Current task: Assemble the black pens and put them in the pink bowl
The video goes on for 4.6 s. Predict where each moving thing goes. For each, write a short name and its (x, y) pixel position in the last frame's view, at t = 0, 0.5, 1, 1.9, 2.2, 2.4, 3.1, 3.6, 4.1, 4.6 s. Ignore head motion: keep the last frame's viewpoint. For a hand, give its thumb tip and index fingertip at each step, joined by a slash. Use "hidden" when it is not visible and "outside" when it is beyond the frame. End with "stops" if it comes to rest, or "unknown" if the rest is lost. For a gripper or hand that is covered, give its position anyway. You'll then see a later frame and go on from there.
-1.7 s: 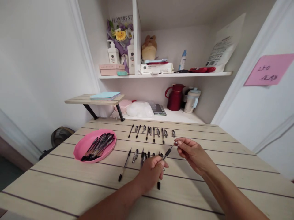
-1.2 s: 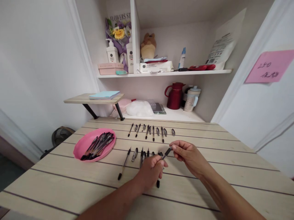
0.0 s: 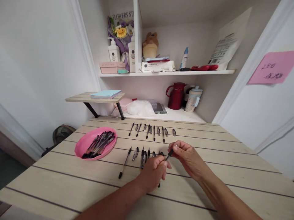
black pen with clear barrel: (165, 158) (166, 157) (166, 157) (162, 157) (160, 154) (160, 154) (161, 155) (162, 155) (161, 156) (155, 149)
clear pen cap with black clip: (174, 132) (174, 132) (174, 132) (174, 132) (174, 132) (172, 130) (181, 137) (173, 143) (167, 147) (161, 142)
small silver pen tip cone: (174, 149) (175, 146) (175, 146) (170, 146) (168, 142) (167, 143) (170, 145) hidden hidden hidden
left hand: (166, 163)/(169, 170) (166, 163)/(168, 169) (165, 162)/(168, 170) (162, 161)/(165, 167) (160, 158)/(163, 165) (160, 158)/(163, 164) (161, 160)/(164, 166) (162, 160)/(165, 167) (162, 160)/(165, 166) (154, 153)/(157, 152)
right hand: (174, 147)/(174, 148) (174, 148)/(172, 147) (174, 148)/(170, 145) (171, 148)/(170, 149) (175, 132)/(176, 134) (170, 131)/(172, 131) (181, 136)/(180, 133) (173, 143)/(172, 137) (168, 147)/(167, 142) (171, 146)/(168, 140)

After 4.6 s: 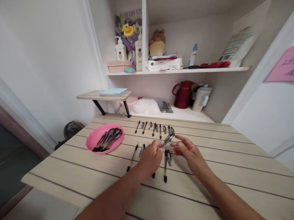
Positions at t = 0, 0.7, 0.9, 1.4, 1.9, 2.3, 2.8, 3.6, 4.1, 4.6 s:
black pen with clear barrel: (165, 166) (165, 166) (165, 166) (166, 161) (176, 151) stops
left hand: (161, 149)/(163, 148) (132, 133)/(134, 132) (167, 162)/(164, 159) (164, 168)/(164, 157) (171, 162)/(172, 160) (171, 163)/(173, 162) (170, 163)/(173, 162) (170, 160)/(173, 161) (172, 161)/(175, 161) (170, 162)/(174, 161)
right hand: (178, 143)/(175, 138) (174, 150)/(173, 150) (174, 152)/(174, 154) (175, 166)/(172, 160) (188, 138)/(187, 138) (188, 139)/(186, 138) (187, 140)/(185, 142) (187, 138)/(181, 140) (187, 139)/(183, 142) (185, 141)/(183, 142)

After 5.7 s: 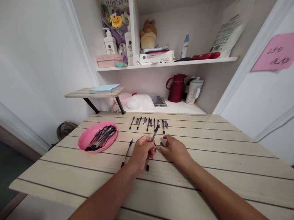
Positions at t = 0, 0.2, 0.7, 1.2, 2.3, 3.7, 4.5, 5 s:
black pen with clear barrel: (153, 137) (157, 139) (163, 144) (163, 145) (128, 125) hidden hidden hidden
black pen with clear barrel: (163, 126) (163, 126) (163, 126) (163, 126) (163, 126) (146, 130) (145, 136) (157, 142)
clear pen cap with black clip: (163, 144) (167, 141) (182, 129) (171, 137) (136, 119) hidden hidden hidden
small silver pen tip cone: (159, 125) (165, 128) (173, 135) hidden hidden hidden hidden hidden
left hand: (153, 145)/(154, 142) (156, 147)/(155, 146) (161, 151)/(160, 153) (160, 148)/(163, 148) (126, 129)/(128, 126) (148, 134)/(148, 133) (148, 140)/(150, 143) (154, 148)/(159, 151)
right hand: (160, 146)/(163, 140) (167, 144)/(166, 141) (182, 129)/(183, 129) (170, 137)/(169, 134) (174, 135)/(172, 136) (155, 135)/(156, 141) (169, 130)/(169, 125) (171, 128)/(170, 128)

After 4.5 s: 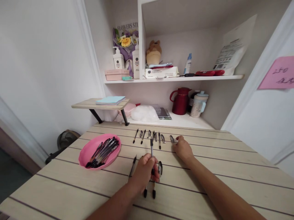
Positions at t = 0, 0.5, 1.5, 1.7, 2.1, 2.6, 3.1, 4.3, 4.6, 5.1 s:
black pen with clear barrel: (152, 154) (166, 162) (167, 166) (166, 165) (166, 166) (166, 165) (166, 165) (162, 161) (164, 162) (166, 164)
clear pen cap with black clip: (172, 139) (172, 139) (172, 139) (172, 139) (172, 139) (172, 139) (172, 139) (174, 138) (182, 144) (176, 152)
small silver pen tip cone: (176, 141) (178, 147) (177, 154) (176, 153) (175, 154) (176, 153) (176, 152) (171, 149) (173, 151) hidden
left hand: (156, 159)/(157, 163) (163, 170)/(168, 173) (166, 172)/(170, 175) (165, 172)/(170, 175) (165, 173)/(170, 175) (164, 172)/(169, 176) (164, 173)/(169, 175) (161, 167)/(164, 173) (162, 169)/(166, 175) (163, 170)/(166, 176)
right hand: (176, 146)/(176, 140) (181, 148)/(179, 146) (178, 150)/(176, 154) (176, 152)/(174, 153) (176, 152)/(175, 153) (175, 153)/(173, 153) (178, 151)/(174, 153) (174, 139)/(174, 143) (182, 144)/(183, 141) (176, 150)/(175, 148)

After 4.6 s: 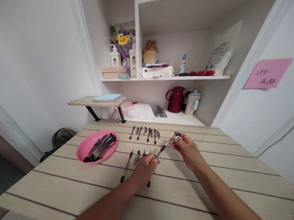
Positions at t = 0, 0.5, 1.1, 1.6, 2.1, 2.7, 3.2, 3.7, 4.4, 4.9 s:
black pen with clear barrel: (158, 155) (160, 156) (159, 156) (158, 156) (136, 141) (95, 143) hidden hidden hidden hidden
black pen with clear barrel: hidden hidden hidden hidden (149, 169) (149, 169) (150, 166) (146, 159) (151, 154) (159, 156)
clear pen cap with black clip: (175, 137) (169, 145) (166, 148) (165, 148) (143, 136) hidden hidden hidden hidden hidden
small silver pen tip cone: hidden hidden hidden hidden hidden hidden hidden hidden (160, 155) (170, 145)
left hand: (156, 160)/(160, 166) (157, 161)/(160, 167) (156, 162)/(161, 164) (156, 161)/(160, 165) (134, 146)/(136, 143) (97, 144)/(98, 141) (153, 174)/(150, 168) (147, 165)/(147, 157) (151, 158)/(153, 158) (158, 162)/(158, 165)
right hand: (174, 138)/(175, 135) (169, 143)/(168, 142) (166, 147)/(164, 145) (165, 148)/(163, 146) (167, 150)/(167, 153) (165, 153)/(164, 156) (160, 158)/(157, 159) (161, 162)/(155, 162) (159, 154)/(161, 157) (173, 143)/(170, 142)

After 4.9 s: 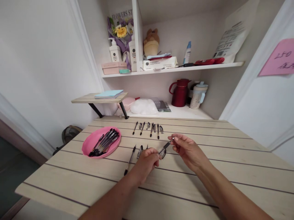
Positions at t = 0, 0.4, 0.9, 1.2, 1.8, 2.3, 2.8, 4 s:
clear pen cap with black clip: (163, 154) (163, 154) (163, 154) (163, 154) (163, 154) (163, 154) (163, 154) (174, 137)
right hand: (175, 138)/(172, 136) (170, 141)/(169, 140) (173, 140)/(166, 138) (172, 140)/(168, 138) (171, 141)/(168, 139) (172, 140)/(169, 139) (170, 141)/(167, 141) (174, 137)/(177, 132)

